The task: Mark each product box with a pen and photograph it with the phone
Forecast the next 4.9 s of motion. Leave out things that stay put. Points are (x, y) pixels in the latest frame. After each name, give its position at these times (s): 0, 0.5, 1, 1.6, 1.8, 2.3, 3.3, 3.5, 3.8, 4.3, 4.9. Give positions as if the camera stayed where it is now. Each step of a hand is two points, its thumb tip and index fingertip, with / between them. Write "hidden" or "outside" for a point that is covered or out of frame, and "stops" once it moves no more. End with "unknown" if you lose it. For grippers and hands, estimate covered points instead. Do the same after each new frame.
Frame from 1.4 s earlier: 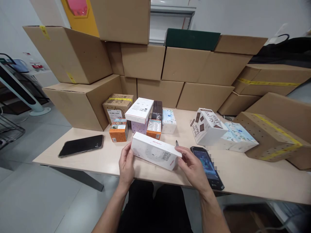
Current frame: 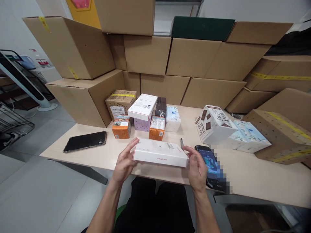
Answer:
black and clear pen: (182, 144) (182, 144) (192, 150) (192, 145) (184, 144) (182, 144) (183, 145) (188, 147) (192, 151) (183, 158) (182, 159)
left hand: (136, 157)/(138, 141) (137, 149)/(136, 142) (138, 145)/(136, 136) (159, 167)/(163, 159) (168, 167)/(168, 156) (169, 167)/(167, 157) (168, 167)/(167, 157) (168, 168)/(167, 157) (164, 164)/(162, 153) (163, 163)/(162, 153) (165, 164)/(168, 157)
right hand: (191, 155)/(185, 149) (181, 150)/(183, 143) (195, 151)/(192, 146) (188, 142)/(184, 140) (175, 142)/(175, 143) (173, 143)/(172, 146) (172, 143)/(172, 147) (179, 142)/(177, 141) (193, 153)/(187, 141) (190, 160)/(180, 146) (200, 171)/(219, 163)

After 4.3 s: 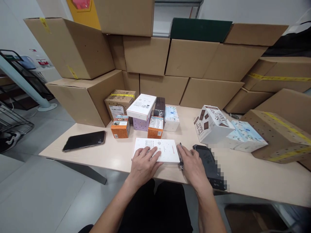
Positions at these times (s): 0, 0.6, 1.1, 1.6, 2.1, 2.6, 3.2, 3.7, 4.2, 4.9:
flat white product box: (156, 150) (159, 149) (156, 151) (149, 150) (149, 148) (150, 148) (150, 149) (154, 150) (155, 151) (155, 153)
rugged black smartphone: (210, 167) (206, 163) (192, 157) (173, 154) (173, 154) (173, 154) (173, 154) (186, 155) (205, 164) (208, 165)
left hand: (161, 162)/(160, 153) (163, 163)/(166, 156) (166, 163)/(167, 154) (164, 163)/(163, 146) (164, 163)/(163, 146) (163, 163)/(164, 146) (163, 163)/(164, 146) (163, 163)/(164, 146) (163, 168)/(168, 156) (146, 161)/(138, 145)
right hand: (188, 159)/(178, 146) (198, 170)/(216, 162) (187, 166)/(203, 154) (169, 164)/(183, 151) (169, 165)/(182, 150) (169, 165)/(182, 150) (168, 165)/(182, 151) (180, 165)/(196, 152) (200, 172)/(215, 162) (172, 172)/(176, 157)

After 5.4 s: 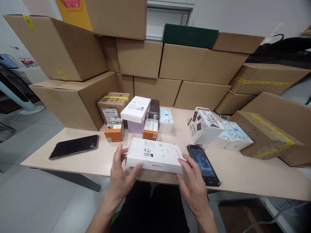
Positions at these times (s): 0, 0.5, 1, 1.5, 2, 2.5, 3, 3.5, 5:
flat white product box: (155, 155) (196, 116) (189, 123) stops
blue and white tissue pack: (166, 120) (166, 120) (166, 120) (164, 117) (173, 120) (150, 153) stops
left hand: (138, 163)/(120, 145) (148, 160)/(144, 145) (147, 160)/(146, 148) (147, 160)/(147, 148) (146, 160)/(146, 148) (127, 153)/(133, 147) (128, 156)/(131, 150) (139, 158)/(136, 148) (138, 161)/(129, 147)
right hand: (181, 172)/(179, 159) (204, 134)/(214, 123) (192, 127)/(196, 125) (161, 121)/(166, 119) (179, 125)/(181, 119) (165, 165)/(161, 151) (163, 164)/(169, 145) (167, 165)/(169, 154) (165, 167)/(168, 155)

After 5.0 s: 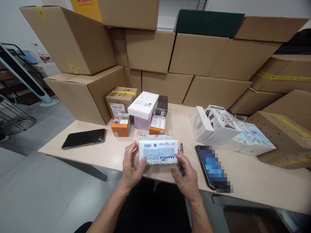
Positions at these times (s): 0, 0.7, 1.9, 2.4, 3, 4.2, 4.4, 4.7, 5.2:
black and clear pen: (182, 157) (182, 157) (180, 159) (185, 159) (179, 140) (178, 143) (201, 152) (181, 155) (178, 145)
rugged black smartphone: (213, 168) (213, 168) (213, 168) (213, 168) (213, 168) (213, 168) (213, 168) (213, 168) (207, 165)
left hand: (143, 158)/(135, 143) (146, 161)/(143, 145) (146, 158)/(147, 145) (148, 157)/(153, 152) (149, 156)/(154, 150) (150, 156)/(154, 150) (154, 160)/(154, 149) (152, 157)/(149, 145) (149, 156)/(147, 144)
right hand: (171, 167)/(174, 154) (177, 164)/(178, 158) (185, 161)/(176, 153) (187, 157)/(188, 157) (164, 138)/(164, 138) (167, 138)/(167, 141) (188, 141)/(187, 138) (186, 157)/(178, 145) (197, 167)/(213, 156)

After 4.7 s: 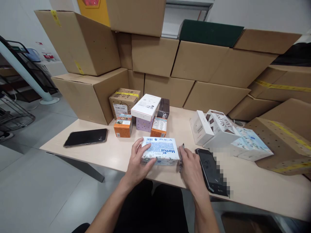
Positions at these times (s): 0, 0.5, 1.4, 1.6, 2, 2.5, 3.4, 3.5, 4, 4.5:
blue and white tissue pack: (160, 151) (161, 150) (155, 150) (152, 150) (151, 149) (151, 149) (151, 149) (151, 149) (161, 150) (161, 150)
black and clear pen: (182, 157) (180, 147) stops
rugged black smartphone: (212, 172) (207, 167) (172, 155) (169, 152) (167, 153) (168, 152) (168, 153) (169, 153) (209, 174) (206, 166)
right hand: (187, 159)/(179, 147) (197, 170)/(213, 160) (166, 165)/(182, 151) (163, 162)/(178, 149) (162, 164)/(176, 150) (161, 163)/(176, 149) (161, 164)/(177, 150) (163, 164)/(179, 150) (204, 184)/(218, 168) (193, 174)/(201, 156)

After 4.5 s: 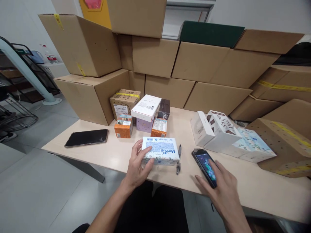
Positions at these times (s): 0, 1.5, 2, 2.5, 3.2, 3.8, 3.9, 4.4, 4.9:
blue and white tissue pack: (160, 150) (254, 135) stops
small orange product box: (159, 127) (159, 127) (159, 127) (159, 138) (159, 143) (155, 146) (156, 147) (156, 146) (163, 148)
rugged black smartphone: (207, 168) (213, 172) stops
left hand: (150, 158)/(152, 148) (144, 153)/(145, 145) (145, 153)/(145, 144) (148, 153)/(146, 143) (152, 157)/(149, 141) (148, 160)/(143, 147) (147, 158)/(144, 146) (151, 164)/(154, 150) (152, 158)/(155, 149)
right hand: (193, 175)/(201, 157) (243, 141)/(273, 141) (160, 133)/(168, 122) (161, 146)/(167, 132) (164, 152)/(160, 144) (166, 154)/(162, 143) (167, 153)/(165, 142) (158, 155)/(165, 147) (180, 155)/(179, 148)

